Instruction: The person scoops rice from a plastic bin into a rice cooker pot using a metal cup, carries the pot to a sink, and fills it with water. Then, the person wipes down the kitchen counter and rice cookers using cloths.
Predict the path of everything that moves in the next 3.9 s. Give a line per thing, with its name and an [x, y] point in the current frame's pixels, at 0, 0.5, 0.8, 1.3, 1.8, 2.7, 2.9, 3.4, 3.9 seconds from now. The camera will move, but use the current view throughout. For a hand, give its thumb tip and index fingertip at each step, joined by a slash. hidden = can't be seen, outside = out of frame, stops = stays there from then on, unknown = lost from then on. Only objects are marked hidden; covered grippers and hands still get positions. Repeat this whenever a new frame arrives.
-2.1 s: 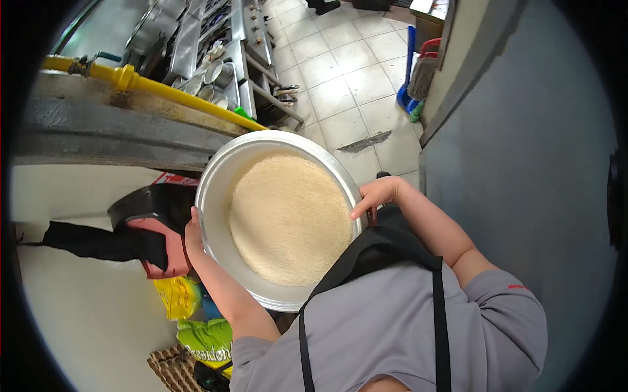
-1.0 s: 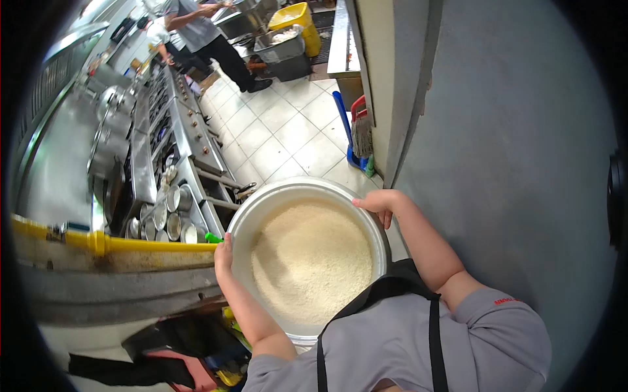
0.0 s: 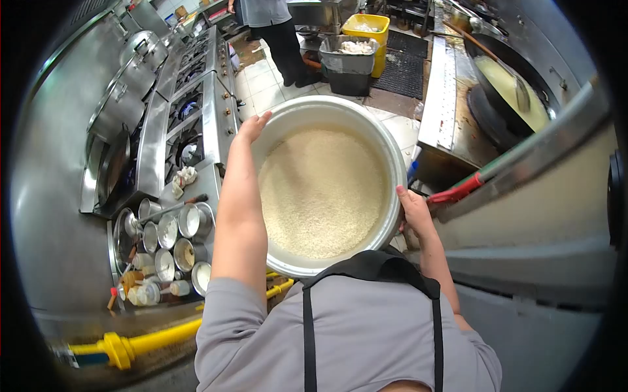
large metal rice cooker pot with rice: [322, 184] [303, 103] [280, 74] [267, 44] [248, 31] [231, 19] [230, 17] [231, 11] [244, 1]
left hand: [270, 112]/[259, 120] [257, 69]/[250, 83] [243, 53]/[237, 65] [236, 33]/[230, 44] [218, 25]/[213, 36] [212, 14]/[208, 22] [213, 11]/[209, 17] [222, 3]/[220, 8] outside
right hand: [401, 186]/[394, 203] [358, 82]/[358, 96] [323, 54]/[325, 66] [300, 25]/[302, 34] [276, 14]/[278, 21] [253, 8]/[255, 13] [252, 8]/[254, 13] [249, 3]/[249, 8] outside

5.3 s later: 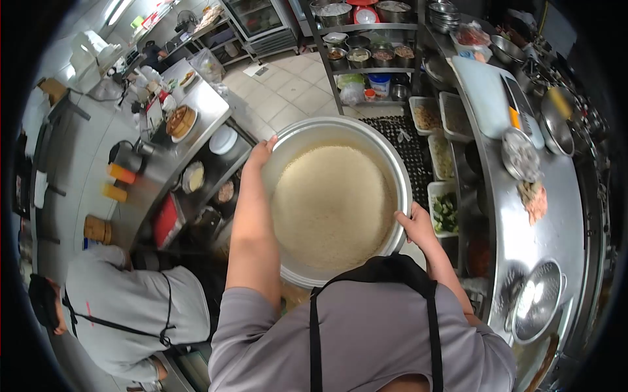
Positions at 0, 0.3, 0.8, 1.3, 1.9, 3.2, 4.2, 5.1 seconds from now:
large metal rice cooker pot with rice: [333, 202] [312, 125] [299, 66] [268, 48] [245, 32] [188, 49] [182, 52] [180, 49]
left hand: [276, 136]/[265, 143] [274, 80]/[266, 91] [267, 46]/[261, 56] [244, 40]/[239, 49] [227, 26]/[222, 33] [167, 56]/[165, 65] [167, 65]/[157, 67] [163, 60]/[154, 66]
right hand: [397, 213]/[402, 215] [364, 130]/[370, 137] [336, 57]/[342, 61] [293, 36]/[298, 38] [267, 18]/[267, 23] [199, 29]/[197, 32] [180, 42]/[178, 42] [193, 35]/[193, 37]

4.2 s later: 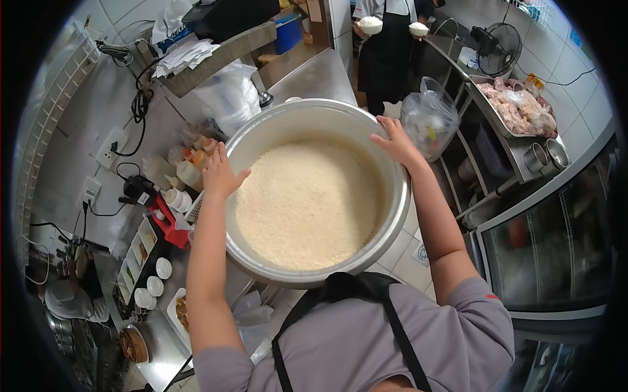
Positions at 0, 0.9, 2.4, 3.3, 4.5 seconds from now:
large metal rice cooker pot with rice: [314, 191] [307, 195] [340, 223] [469, 282] [484, 292]
left hand: [247, 171]/[219, 143] [238, 154]/[209, 136] [244, 209]/[217, 196] [398, 267]/[389, 270] [436, 272]/[413, 276]
right hand: [375, 132]/[383, 115] [405, 196]/[401, 192] [414, 262]/[417, 244] [512, 281]/[512, 272] [523, 296]/[523, 286]

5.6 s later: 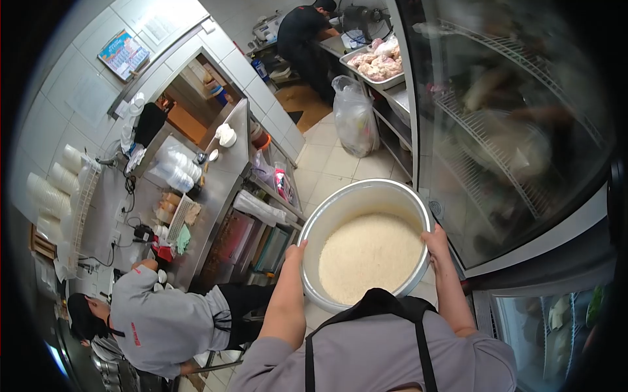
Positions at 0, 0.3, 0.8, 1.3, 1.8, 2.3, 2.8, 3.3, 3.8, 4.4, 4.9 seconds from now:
large metal rice cooker pot with rice: [366, 247] [364, 251] [360, 256] [356, 257] stops
left hand: [307, 239]/[297, 248] [304, 247]/[294, 257] [297, 253]/[288, 262] [293, 255]/[285, 265] [292, 255]/[284, 265] [293, 254]/[286, 264] [297, 251]/[291, 261] [300, 250]/[293, 260] [298, 252]/[292, 263] stops
right hand: [422, 235]/[423, 225] [420, 237]/[420, 228] [416, 240]/[416, 228] [413, 241]/[413, 229] [407, 241]/[408, 229] [408, 240]/[409, 229] [413, 238]/[413, 228] [416, 239]/[416, 229] [415, 239]/[414, 229] [411, 236]/[410, 226] [410, 236]/[408, 225]

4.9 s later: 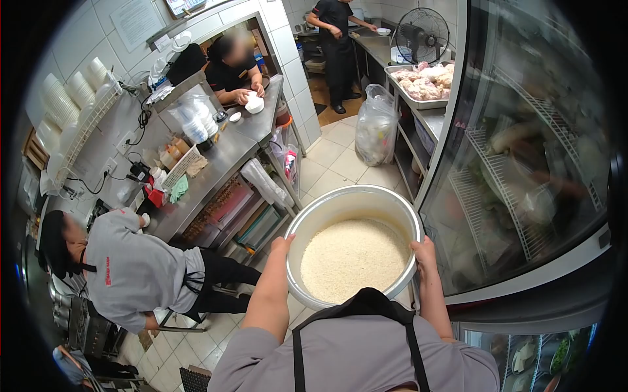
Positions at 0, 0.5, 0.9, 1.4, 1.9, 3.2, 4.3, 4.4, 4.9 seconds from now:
large metal rice cooker pot with rice: [354, 249] [355, 248] [356, 248] [356, 248] [360, 249] [378, 341] [363, 221] [356, 200] [348, 126]
left hand: [295, 233]/[284, 243] [295, 232]/[285, 241] [296, 232]/[286, 241] [296, 231]/[287, 240] [301, 228]/[290, 236] [314, 307]/[298, 310] [310, 208]/[296, 217] [304, 186]/[294, 197] [308, 125]/[298, 133]
right hand: [412, 245]/[412, 235] [413, 244]/[414, 235] [413, 244]/[414, 235] [414, 245]/[414, 236] [418, 249]/[419, 241] [437, 347]/[439, 337] [416, 214]/[417, 208] [406, 195]/[407, 190] [383, 114]/[384, 112]

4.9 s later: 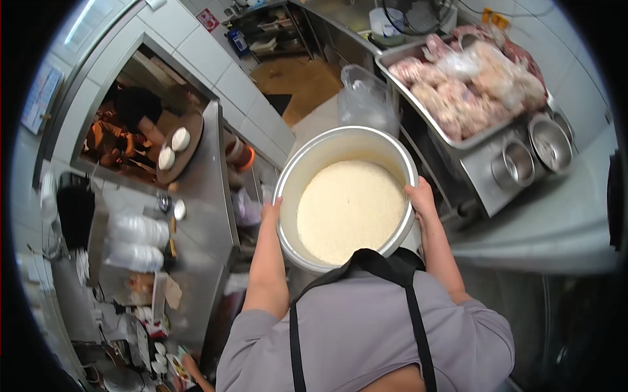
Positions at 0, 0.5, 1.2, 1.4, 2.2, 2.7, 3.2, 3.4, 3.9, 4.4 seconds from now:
large metal rice cooker pot with rice: [346, 200] [305, 94] [302, 11] [301, 5] outside outside outside outside outside outside
left hand: [282, 197]/[271, 206] [256, 108]/[255, 121] [261, 15]/[266, 23] [265, 8]/[269, 16] outside outside outside outside outside outside
right hand: [406, 188]/[406, 177] [341, 67]/[342, 64] outside outside outside outside outside outside outside [293, 54]/[295, 56]

